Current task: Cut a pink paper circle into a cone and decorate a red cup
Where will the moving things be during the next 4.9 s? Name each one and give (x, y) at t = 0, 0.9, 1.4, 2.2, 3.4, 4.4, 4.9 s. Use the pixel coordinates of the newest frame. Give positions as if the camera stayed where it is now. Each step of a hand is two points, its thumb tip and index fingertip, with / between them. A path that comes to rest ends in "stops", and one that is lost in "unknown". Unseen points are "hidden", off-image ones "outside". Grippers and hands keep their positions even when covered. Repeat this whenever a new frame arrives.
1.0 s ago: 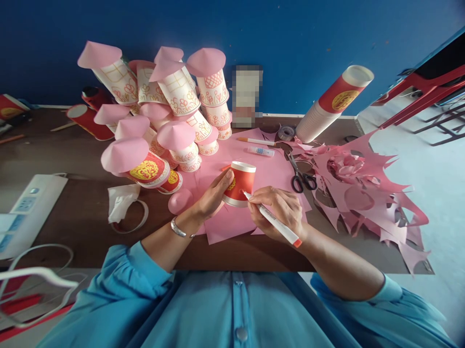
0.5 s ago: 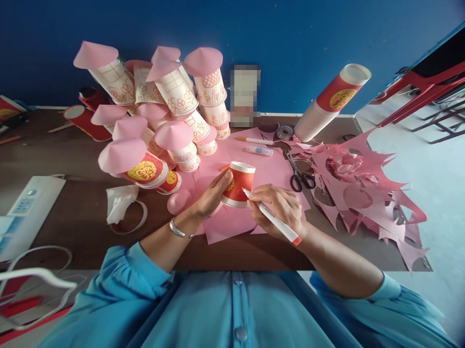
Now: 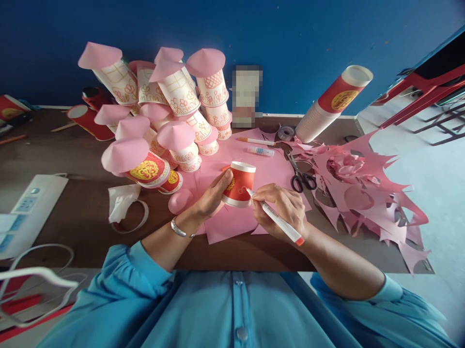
white marker with red end: (276, 217) (277, 219) (275, 221) (277, 223) (272, 222) (269, 227) (272, 227)
right hand: (255, 197)/(254, 203) (256, 199)/(254, 204) (255, 199)/(253, 206) (256, 203)/(254, 209) (252, 203)/(251, 210) (249, 208)/(248, 215) (250, 208)/(249, 215)

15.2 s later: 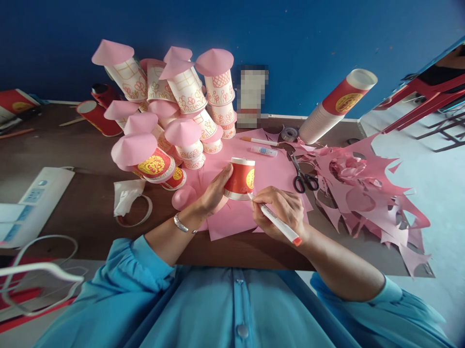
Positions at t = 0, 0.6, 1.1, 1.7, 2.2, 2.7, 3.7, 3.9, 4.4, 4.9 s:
red paper cup with gold emblem: (240, 179) (241, 179) (240, 179) (241, 180) (242, 180) (237, 176) (235, 170) (236, 168) (239, 164) (240, 168)
white marker with red end: (275, 219) (273, 220) (276, 221) (273, 221) (273, 219) (290, 207) (282, 207) (286, 205) (289, 202) (285, 208)
right hand: (257, 199)/(255, 206) (255, 200)/(254, 208) (256, 201)/(254, 209) (254, 201)/(253, 209) (253, 203)/(253, 210) (264, 194)/(265, 194) (261, 194)/(260, 193) (263, 193)/(264, 190) (265, 193)/(266, 186) (261, 197)/(264, 190)

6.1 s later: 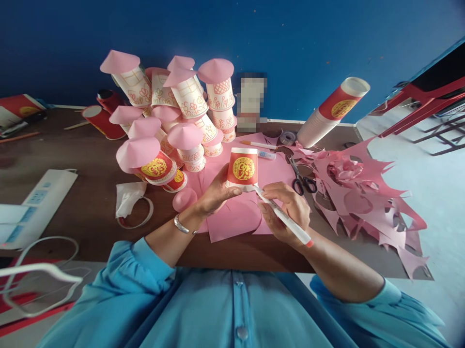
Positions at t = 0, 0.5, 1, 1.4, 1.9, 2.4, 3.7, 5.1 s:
left hand: (245, 187)/(246, 163) (246, 186)/(250, 172) (251, 198)/(251, 174) (248, 195)/(251, 176) (248, 196)/(250, 169) stops

